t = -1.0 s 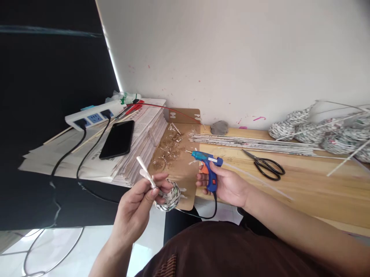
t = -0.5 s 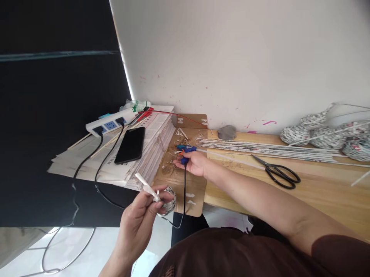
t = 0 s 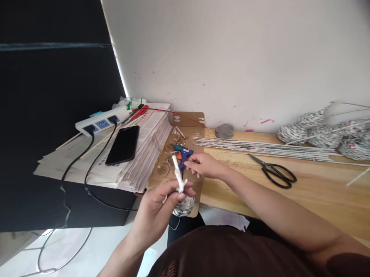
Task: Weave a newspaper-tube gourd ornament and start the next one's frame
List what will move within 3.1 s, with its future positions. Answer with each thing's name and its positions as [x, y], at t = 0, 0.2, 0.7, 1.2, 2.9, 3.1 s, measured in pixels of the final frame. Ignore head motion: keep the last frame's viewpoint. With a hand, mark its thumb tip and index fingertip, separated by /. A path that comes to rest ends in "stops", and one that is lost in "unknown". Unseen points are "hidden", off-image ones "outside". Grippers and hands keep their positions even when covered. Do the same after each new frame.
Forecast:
woven newspaper gourd with branched stem: [184, 202] [197, 196] [237, 175] [249, 159] [247, 164] [248, 164]
left hand: [182, 191]/[190, 185] [205, 176]/[211, 172] [255, 157]/[250, 162] [270, 142]/[264, 149] [273, 145]/[265, 154] [272, 143]/[265, 152]
right hand: [183, 164]/[189, 169] [207, 176]/[196, 166] [253, 150]/[246, 153] [269, 131]/[259, 139] [268, 133]/[256, 141] [264, 135]/[254, 140]

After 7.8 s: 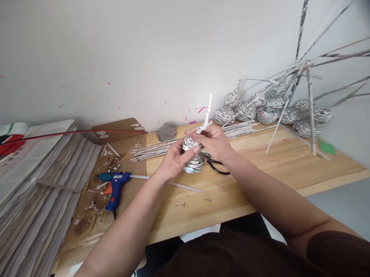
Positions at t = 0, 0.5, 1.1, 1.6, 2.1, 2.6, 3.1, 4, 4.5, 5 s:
woven newspaper gourd with branched stem: [193, 154] [191, 155] [180, 146] [184, 143] [187, 153] [186, 154] [184, 156] [192, 136] [183, 124] [177, 130]
left hand: [200, 148]/[199, 142] [188, 137]/[198, 139] [182, 136]/[177, 128] [173, 133]/[177, 125] [166, 131]/[179, 129] [159, 129]/[174, 132] [156, 128]/[172, 132] [201, 150]/[187, 135] [179, 134]/[179, 127] [188, 140]/[180, 131]
right hand: [191, 136]/[190, 135] [196, 126]/[186, 130] [179, 152]/[177, 141] [183, 148]/[179, 141] [187, 163]/[182, 136] [185, 161]/[182, 150] [189, 171]/[178, 150] [186, 137]/[187, 132] [192, 134]/[187, 126] [186, 138]/[188, 134]

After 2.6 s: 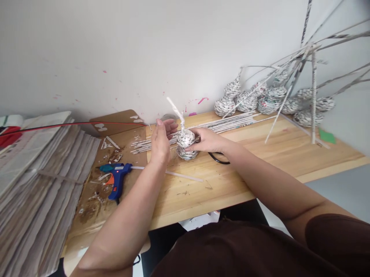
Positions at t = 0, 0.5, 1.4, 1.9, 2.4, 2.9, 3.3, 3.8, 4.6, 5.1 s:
woven newspaper gourd with branched stem: [186, 144] [184, 146] [192, 126] [182, 113] [176, 118] [175, 116] [178, 119] [177, 121] [188, 139] [188, 141]
left hand: [157, 118]/[173, 122] [155, 117]/[172, 122] [201, 139]/[186, 125] [178, 123]/[178, 116] [188, 128]/[179, 121] [179, 122]/[183, 122] [181, 123]/[184, 123] [185, 131]/[181, 119] [194, 148]/[194, 140] [193, 146]/[198, 138]
right hand: [185, 151]/[181, 140] [190, 161]/[177, 140] [186, 126]/[187, 122] [192, 122]/[186, 115] [185, 127]/[188, 123] [191, 117]/[191, 123] [190, 119]/[184, 124] [188, 125]/[180, 121] [181, 134]/[180, 132] [184, 130]/[171, 136]

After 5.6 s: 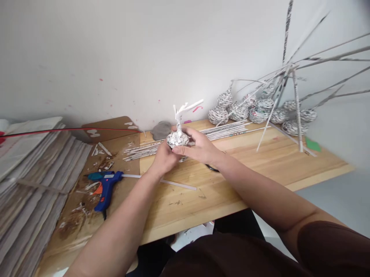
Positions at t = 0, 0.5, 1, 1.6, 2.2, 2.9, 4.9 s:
woven newspaper gourd with branched stem: [179, 142] [181, 147] [183, 145] [183, 146] [175, 156] [176, 152] [215, 127]
left hand: [184, 150]/[184, 147] [188, 153]/[188, 147] [186, 147]/[183, 140] [182, 146]/[182, 140] [158, 128]/[165, 134] [157, 129]/[164, 135] [163, 129]/[164, 133]
right hand: [172, 151]/[173, 129] [172, 145]/[172, 134] [178, 133]/[175, 130] [178, 133]/[175, 130] [169, 158]/[168, 142] [174, 161]/[173, 141] [207, 136]/[211, 122]

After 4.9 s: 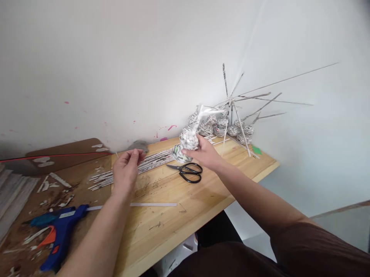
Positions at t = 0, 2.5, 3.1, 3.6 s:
woven newspaper gourd with branched stem: [187, 143] [223, 135] [231, 133] [233, 132]
left hand: [139, 148]/[141, 152] [152, 170]/[150, 170] [142, 169]/[142, 173] [144, 165]/[142, 168]
right hand: [181, 151]/[184, 139] [221, 135]/[223, 137] [225, 135]/[232, 132] [227, 136]/[235, 127]

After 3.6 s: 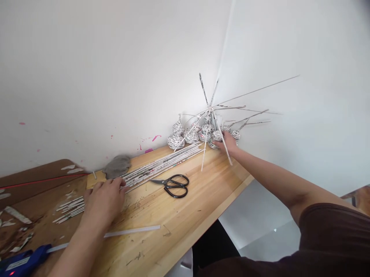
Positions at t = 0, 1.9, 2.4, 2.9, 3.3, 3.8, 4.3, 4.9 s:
star-shaped newspaper tube frame: [210, 108] [249, 14] [189, 116] [96, 171] [78, 164] [46, 197] [118, 192] [131, 185]
black scissors: [172, 185] [172, 185] [172, 185] [172, 185] [172, 185] [172, 185] [178, 185] [203, 169]
right hand: [214, 142]/[220, 133] [285, 46]/[267, 29] [207, 144]/[195, 133] [118, 187]/[93, 190] [87, 167]/[80, 164] [177, 172]/[177, 171] [182, 188]/[185, 185] [174, 187]/[173, 185]

